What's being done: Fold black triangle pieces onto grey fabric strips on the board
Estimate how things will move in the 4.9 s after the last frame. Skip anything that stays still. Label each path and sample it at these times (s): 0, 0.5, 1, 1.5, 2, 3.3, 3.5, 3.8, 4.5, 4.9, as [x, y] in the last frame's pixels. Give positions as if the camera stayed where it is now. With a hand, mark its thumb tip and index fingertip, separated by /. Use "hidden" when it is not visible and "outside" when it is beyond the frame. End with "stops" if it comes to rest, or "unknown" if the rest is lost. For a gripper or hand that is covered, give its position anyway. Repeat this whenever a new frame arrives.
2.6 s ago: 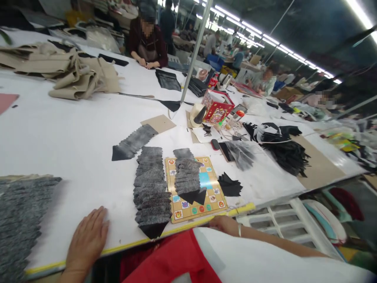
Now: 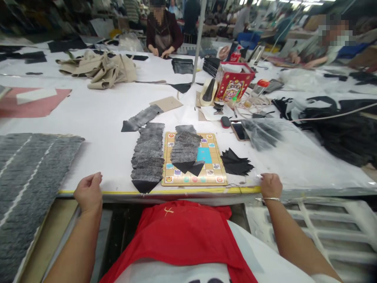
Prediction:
black triangle fabric piece: [196, 167] [196, 167] [196, 167] [196, 168] [198, 175] [198, 182] [198, 182] [198, 183] [197, 183] [195, 183]
left hand: [99, 174]/[98, 174] [185, 176]/[186, 172] [207, 176]/[210, 178] [188, 176]/[189, 172] [190, 178]/[194, 173] [195, 184]/[197, 176] [193, 181]/[195, 176] [194, 181]/[196, 171] stops
right hand: [269, 175]/[262, 178] [194, 179]/[190, 178] [206, 175]/[199, 173] [200, 174]/[199, 172] [203, 181]/[200, 180] [201, 173]/[198, 173] [201, 175]/[198, 173] [201, 177]/[196, 174] [200, 177]/[197, 174] [197, 176]/[194, 174]

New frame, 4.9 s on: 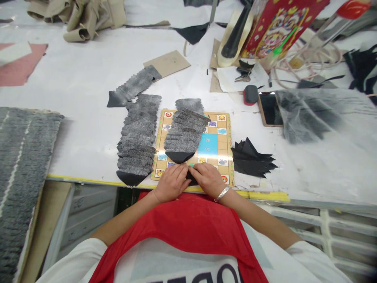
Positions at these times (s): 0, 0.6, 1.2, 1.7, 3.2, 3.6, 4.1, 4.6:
black triangle fabric piece: [191, 178] [194, 177] [198, 180] [202, 178] [205, 184] [201, 180] [196, 180] [196, 185]
left hand: [188, 180]/[189, 167] [192, 182]/[192, 168] [195, 187]/[194, 170] [201, 185]/[202, 172] [203, 192]/[205, 177] [198, 194]/[199, 174] [189, 191]/[189, 172] [190, 195]/[193, 177]
right hand: [193, 173]/[190, 169] [206, 180]/[200, 174] [210, 185]/[205, 179] [208, 183]/[205, 178] [210, 192]/[208, 181] [208, 190]/[208, 178] [210, 195]/[209, 182] [205, 182]/[208, 181]

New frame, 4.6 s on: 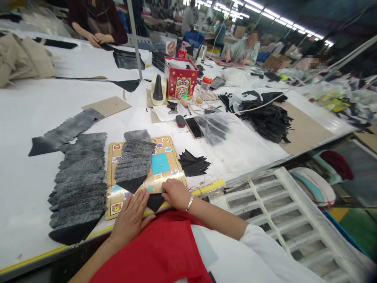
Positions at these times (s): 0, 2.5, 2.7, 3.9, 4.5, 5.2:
black triangle fabric piece: [132, 184] [132, 184] [132, 184] [172, 142] [142, 188] [144, 191]

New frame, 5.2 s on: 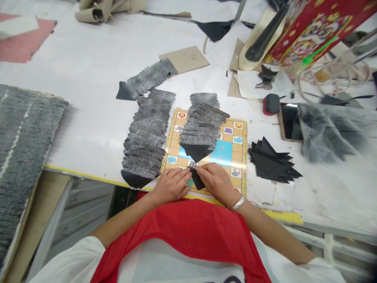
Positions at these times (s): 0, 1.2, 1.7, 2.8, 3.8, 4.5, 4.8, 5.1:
black triangle fabric piece: [196, 178] [193, 177] [197, 178] [199, 177] [199, 180] [199, 181] [246, 169] hidden
left hand: [189, 186]/[191, 176] [190, 181]/[188, 166] [193, 184]/[194, 169] [204, 199]/[206, 176] [199, 194]/[197, 169] [204, 197]/[197, 169] [198, 177]/[198, 165] [200, 175]/[201, 166]
right hand: [200, 174]/[196, 169] [195, 177]/[191, 169] [210, 183]/[203, 176] [218, 190]/[212, 183] [214, 195]/[212, 184] [209, 188]/[206, 181] [249, 174]/[249, 169] [208, 162]/[204, 158]

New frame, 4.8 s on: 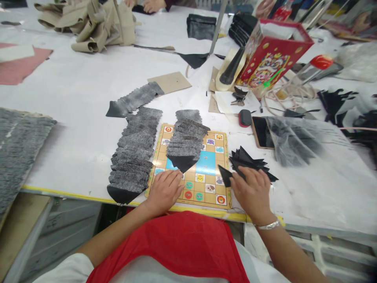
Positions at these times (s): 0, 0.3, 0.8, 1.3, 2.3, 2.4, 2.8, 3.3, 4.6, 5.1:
black triangle fabric piece: [183, 163] [183, 163] [179, 156] [200, 169] [188, 188] [188, 188] [187, 188] [187, 188] [191, 189] [191, 187]
left hand: [183, 187]/[183, 175] [185, 184]/[186, 176] [183, 175]/[183, 165] [179, 171]/[179, 162] [182, 193]/[184, 182] [182, 192]/[183, 183] [182, 190]/[181, 180] [183, 192]/[180, 177] [190, 197]/[187, 181] [194, 208]/[196, 186]
right hand: [229, 180]/[228, 176] [192, 171]/[188, 168] [187, 157]/[185, 160] [207, 182]/[205, 181] [193, 186]/[188, 181] [193, 186]/[188, 180] [191, 186]/[186, 180] [190, 185]/[186, 180] [205, 195]/[198, 189] [212, 200]/[206, 193]

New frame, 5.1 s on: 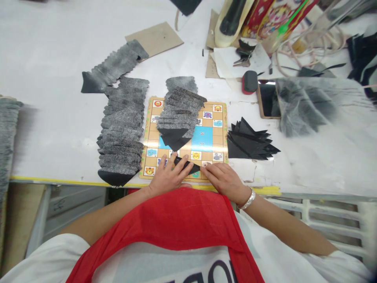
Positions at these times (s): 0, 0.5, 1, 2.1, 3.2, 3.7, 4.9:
left hand: [191, 185]/[192, 165] [191, 184]/[190, 162] [194, 187]/[194, 164] [195, 187]/[195, 172] [195, 187]/[195, 172] [198, 188]/[198, 171] [196, 188]/[199, 172]
right hand: [209, 177]/[203, 171] [197, 174]/[194, 166] [202, 177]/[198, 169] [206, 173]/[203, 169] [205, 171]/[203, 169] [203, 165]/[205, 168] [205, 165]/[200, 165]

